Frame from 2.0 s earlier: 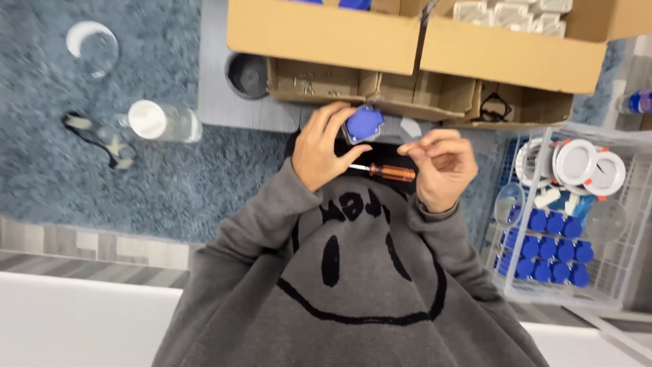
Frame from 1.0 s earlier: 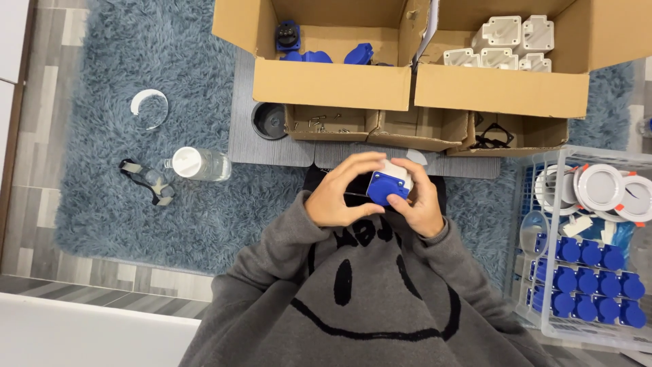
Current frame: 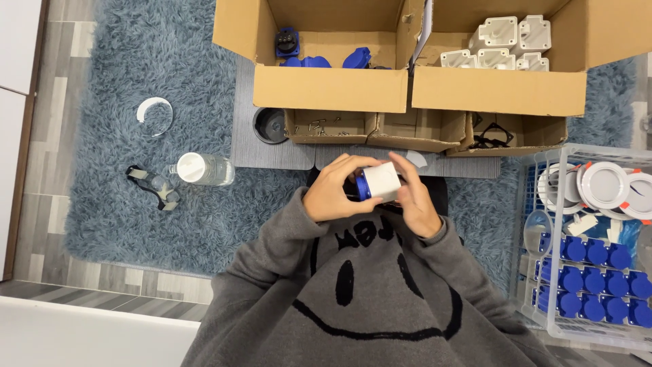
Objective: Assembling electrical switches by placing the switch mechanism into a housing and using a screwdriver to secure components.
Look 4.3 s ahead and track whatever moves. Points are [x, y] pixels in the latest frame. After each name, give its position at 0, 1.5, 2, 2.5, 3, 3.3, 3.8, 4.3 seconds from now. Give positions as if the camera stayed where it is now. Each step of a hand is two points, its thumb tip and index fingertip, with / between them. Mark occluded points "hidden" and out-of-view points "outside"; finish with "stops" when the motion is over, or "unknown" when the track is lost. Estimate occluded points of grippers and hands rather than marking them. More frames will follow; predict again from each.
right hand: [403, 186]/[392, 154] [374, 203]/[385, 166] [393, 187]/[389, 160] [377, 202]/[385, 162] [382, 196]/[386, 159] [380, 204]/[387, 159] [387, 196]/[390, 163] [393, 190]/[390, 160]

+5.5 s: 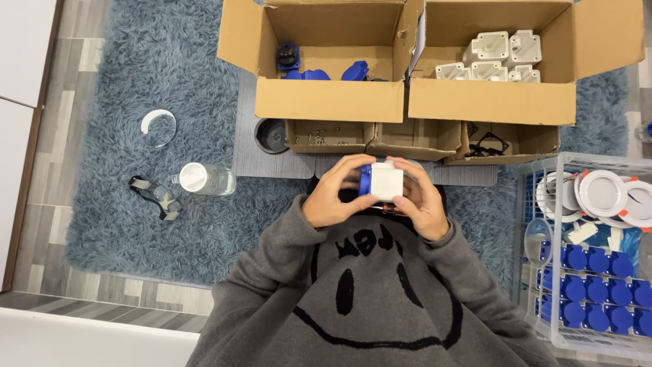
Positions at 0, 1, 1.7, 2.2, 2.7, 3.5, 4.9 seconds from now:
assembled blue and white socket: [381, 181] [383, 190] [479, 204] hidden hidden hidden hidden
blue and black socket mechanism: [354, 71] [354, 71] [354, 71] [354, 71] [354, 71] [354, 71] [375, 58]
left hand: [376, 198]/[374, 160] [381, 203]/[385, 171] [405, 181]/[413, 165] [389, 166]/[393, 159] [383, 163]/[390, 152] [348, 45]/[337, 12] [375, 77]/[348, 61]
right hand: [395, 195]/[396, 162] [389, 208]/[391, 180] [461, 215]/[475, 180] unknown

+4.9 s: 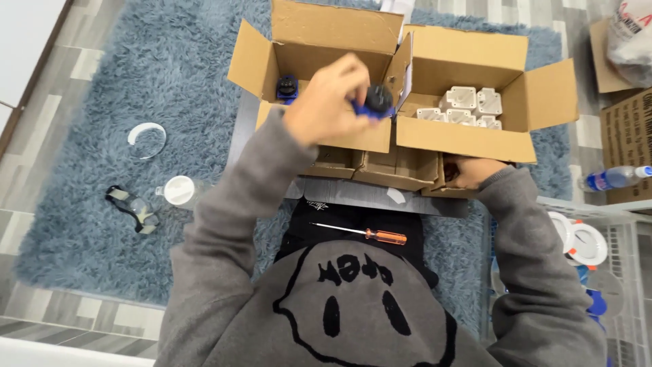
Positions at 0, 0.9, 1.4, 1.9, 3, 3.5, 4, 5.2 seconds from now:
blue and black socket mechanism: [375, 102] [358, 204] [369, 199] stops
black square gasket: hidden [452, 181] [401, 199] [387, 201] [374, 198] [374, 200] stops
left hand: [374, 117]/[353, 103] [369, 210]/[349, 210] [383, 218]/[358, 203] [370, 217]/[364, 191] [364, 203]/[368, 203] [365, 205]/[368, 205] [365, 207]/[366, 208] [371, 219]/[362, 189]
right hand: [449, 182]/[445, 164] [468, 189]/[467, 182] [412, 205]/[415, 204] [399, 202]/[397, 201] [384, 201]/[382, 200] [382, 204]/[382, 202] [387, 206]/[382, 208] [425, 191]/[424, 193]

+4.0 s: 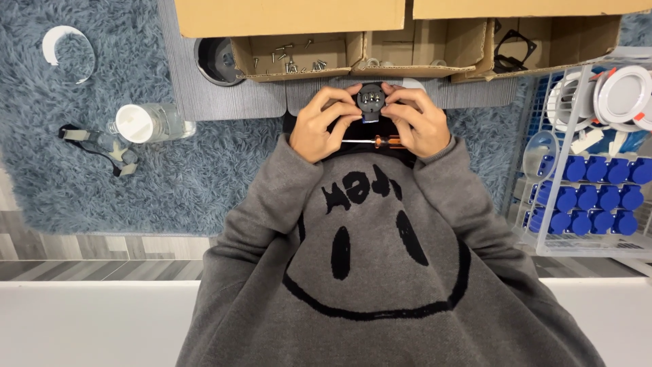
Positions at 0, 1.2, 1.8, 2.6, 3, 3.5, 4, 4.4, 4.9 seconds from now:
blue and black socket mechanism: [371, 102] [364, 100] [359, 104] [346, 117] [323, 109] [319, 114] [341, 128] [376, 140] [374, 139]
black square gasket: [371, 100] [364, 99] [359, 103] [344, 117] [319, 109] [315, 113] hidden hidden hidden
white socket housing: hidden hidden outside [583, 7] [471, 135] [402, 141] [385, 137] [387, 125] [382, 120]
left hand: [359, 109]/[361, 111] [368, 123]/[353, 82] [362, 128]/[352, 85] [345, 149]/[336, 88] [299, 113]/[321, 80] [333, 140]/[319, 85] [354, 157]/[337, 101] [380, 156]/[374, 120] [379, 160]/[377, 122]
right hand: [389, 104]/[382, 107] [447, 83]/[445, 86] outside outside [488, 128]/[465, 96] [393, 177]/[384, 112] [376, 160]/[386, 109] [368, 146]/[382, 106] [370, 143]/[383, 107]

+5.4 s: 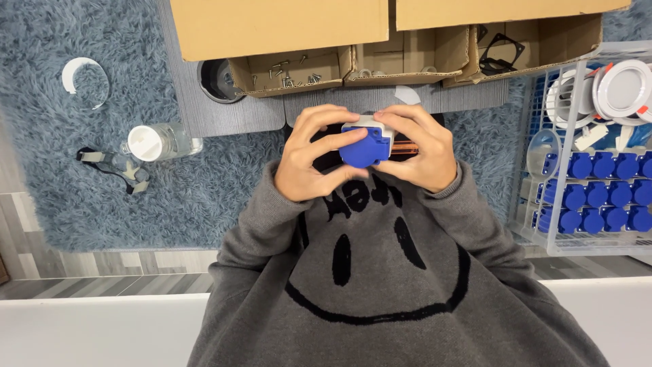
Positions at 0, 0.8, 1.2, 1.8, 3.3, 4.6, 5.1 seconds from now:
blue and black socket mechanism: [365, 146] [345, 149] [344, 147] [331, 141] [329, 139] [343, 151] [367, 161]
white socket housing: [373, 126] [350, 127] [351, 125] [337, 116] [338, 121] [346, 127] [362, 138]
left hand: [373, 176]/[367, 130] [356, 153]/[350, 108] [355, 154]/[347, 108] [342, 140]/[335, 101] [342, 130]/[341, 100] [365, 153]/[349, 113] [385, 169]/[360, 119]
right hand: [365, 151]/[375, 116] [393, 252]/[380, 229] [400, 336]/outside [363, 204]/[366, 197] [401, 103]/[395, 90] [370, 135]/[371, 127] [385, 118]/[378, 134]

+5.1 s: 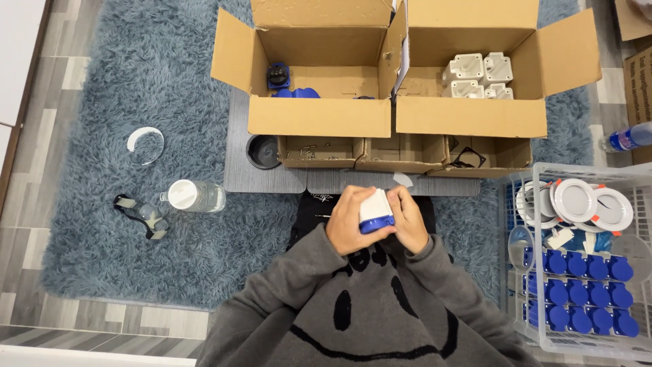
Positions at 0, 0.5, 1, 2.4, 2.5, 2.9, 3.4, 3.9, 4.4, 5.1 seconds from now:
orange-handled screwdriver: hidden hidden hidden [376, 218] [376, 218] [382, 222] [410, 232] [465, 202] [380, 165] [373, 163]
blue and black socket mechanism: [377, 223] [361, 218] [367, 215] [362, 188] [362, 190] [365, 189] [367, 187] stops
white socket housing: [374, 205] [365, 201] [364, 200] [376, 191] [377, 192] [366, 201] [364, 200] [362, 198] [360, 197] hidden
left hand: [392, 229]/[374, 188] [375, 216]/[370, 191] [383, 238]/[368, 195] [375, 209]/[361, 172] [376, 209]/[360, 173] [377, 208]/[360, 172] stops
right hand: [392, 191]/[387, 205] [385, 210]/[381, 213] [390, 204]/[383, 218] [381, 228]/[382, 223] [381, 228]/[381, 222] [389, 232]/[384, 218] [423, 243]/[420, 225] [497, 219]/[533, 204] [387, 175]/[405, 166] [376, 169]/[387, 152]

